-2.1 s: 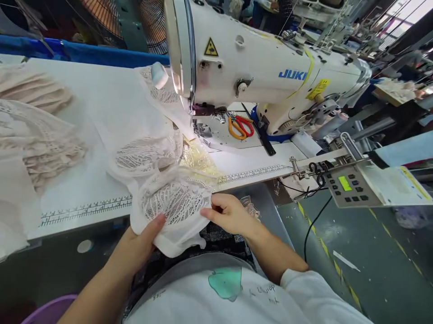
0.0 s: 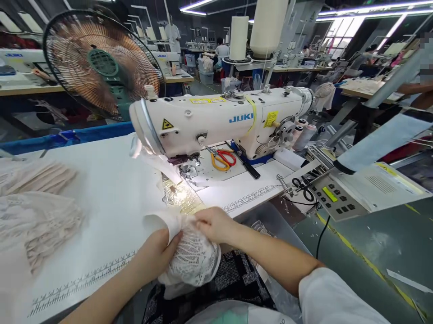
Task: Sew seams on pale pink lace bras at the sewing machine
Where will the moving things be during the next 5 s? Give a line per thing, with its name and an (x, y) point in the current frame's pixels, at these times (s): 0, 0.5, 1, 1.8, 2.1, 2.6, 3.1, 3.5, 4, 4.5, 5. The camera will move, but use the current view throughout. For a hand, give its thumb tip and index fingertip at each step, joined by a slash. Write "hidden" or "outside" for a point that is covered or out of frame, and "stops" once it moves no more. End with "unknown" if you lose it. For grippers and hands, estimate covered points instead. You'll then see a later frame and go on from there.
pale pink lace bra: (191, 252) (205, 243) (192, 251) (179, 246) (178, 244) (187, 243) (190, 232) (187, 234) (187, 235) (176, 227) (162, 222)
left hand: (189, 233)/(168, 251) (183, 215)/(191, 223) (169, 195)/(168, 199) (174, 203)/(176, 189) (175, 198)/(172, 194) (174, 199)/(182, 188) (177, 192)/(181, 182) (179, 198)/(181, 187) (177, 195)/(182, 183) (176, 191)/(180, 186) (178, 190)/(182, 192)
right hand: (192, 228)/(203, 233) (228, 260)/(211, 236) unknown

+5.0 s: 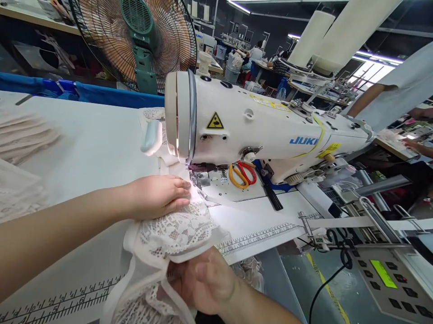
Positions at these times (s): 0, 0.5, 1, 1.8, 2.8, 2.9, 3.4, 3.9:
pale pink lace bra: (159, 252) (150, 243) (147, 243) (134, 253) (138, 235) (138, 231) (137, 219) (133, 213)
left hand: (187, 201)/(187, 201) (193, 197)/(189, 199) (189, 200)/(184, 193) (176, 220)/(190, 213) (182, 208)/(193, 208) (182, 203)/(193, 205) (179, 188)/(189, 189) (171, 175)/(175, 181)
right hand: (193, 274)/(165, 246) (180, 244)/(172, 213) (174, 243)/(166, 217) (210, 220)/(197, 213) (204, 215)/(197, 204) (204, 216)/(196, 200) (200, 215)/(193, 192) (198, 212)/(193, 193)

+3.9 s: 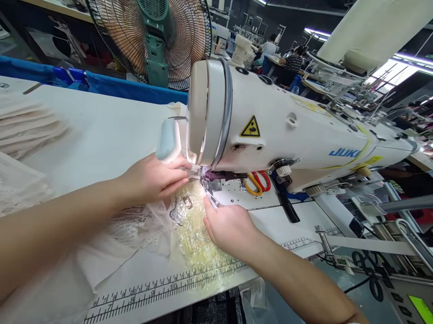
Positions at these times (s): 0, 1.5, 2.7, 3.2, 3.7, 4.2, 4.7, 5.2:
pale pink lace bra: (142, 219) (174, 222) (177, 213) (184, 206) (184, 200) (185, 188) (188, 191) (182, 178)
left hand: (184, 179)/(187, 184) (187, 197)/(189, 194) (190, 181)/(195, 179) (177, 223)/(179, 201) (175, 217)/(178, 181) (175, 195)/(179, 165) (187, 202)/(189, 181) (188, 232)/(194, 209)
right hand: (209, 220)/(205, 197) (193, 241)/(201, 212) (190, 224)/(203, 194) (213, 239)/(202, 222) (219, 227)/(202, 206) (215, 223)/(202, 189) (226, 230)/(210, 219) (227, 236)/(213, 235)

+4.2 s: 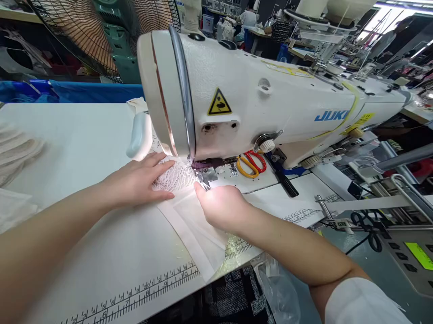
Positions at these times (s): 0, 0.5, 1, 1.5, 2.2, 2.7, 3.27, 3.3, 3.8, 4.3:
pale pink lace bra: (179, 184) (181, 187) (172, 175) (170, 166) (168, 161) (165, 155) (160, 146) (160, 146) (154, 144) (154, 144)
pale pink lace bra: (14, 209) (14, 209) (14, 209) (14, 209) (14, 209) (14, 209) (14, 209) (14, 209) (14, 209) outside
left hand: (171, 193)/(170, 163) (181, 197)/(180, 177) (189, 225)/(191, 202) (184, 208)/(189, 188) (175, 185)/(184, 192) (192, 207)/(194, 206) (186, 188)/(189, 188) (186, 187)/(189, 187) (148, 193)/(157, 182) unknown
right hand: (214, 212)/(197, 182) (225, 216)/(209, 209) (227, 222)/(214, 223) (225, 215)/(213, 215) (217, 211)/(200, 197) (209, 216)/(199, 193) (204, 208)/(197, 182) (204, 208)/(197, 182) (203, 211)/(199, 187) (207, 220)/(202, 207)

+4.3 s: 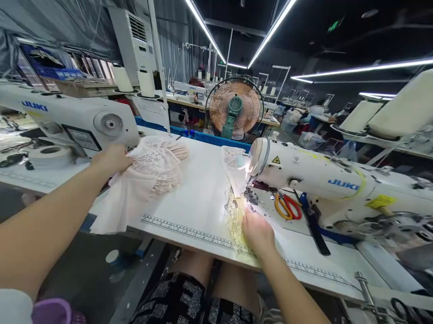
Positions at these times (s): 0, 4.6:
pale pink lace bra: (139, 176) (235, 232)
left hand: (141, 158)/(129, 156) (234, 214)/(225, 208)
right hand: (247, 217)/(245, 211) (250, 229)/(252, 233)

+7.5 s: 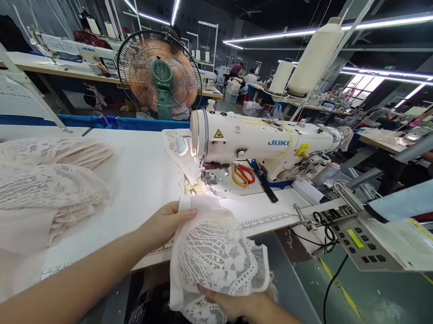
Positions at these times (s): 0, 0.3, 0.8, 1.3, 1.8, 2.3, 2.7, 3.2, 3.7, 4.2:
pale pink lace bra: (213, 257) (203, 241) (205, 255) (203, 248) (205, 238) (207, 233) (203, 228) (193, 219) (188, 216) (184, 213)
left hand: (205, 212)/(203, 212) (197, 188)/(194, 192) (195, 201)/(199, 191) (197, 193)/(201, 189) (198, 190)/(203, 189) (199, 189)/(203, 187) (198, 183)/(200, 185) (197, 182)/(195, 187) (200, 191)/(201, 196) (204, 190)/(205, 195)
right hand: (184, 311)/(175, 298) (193, 272)/(193, 254) unknown

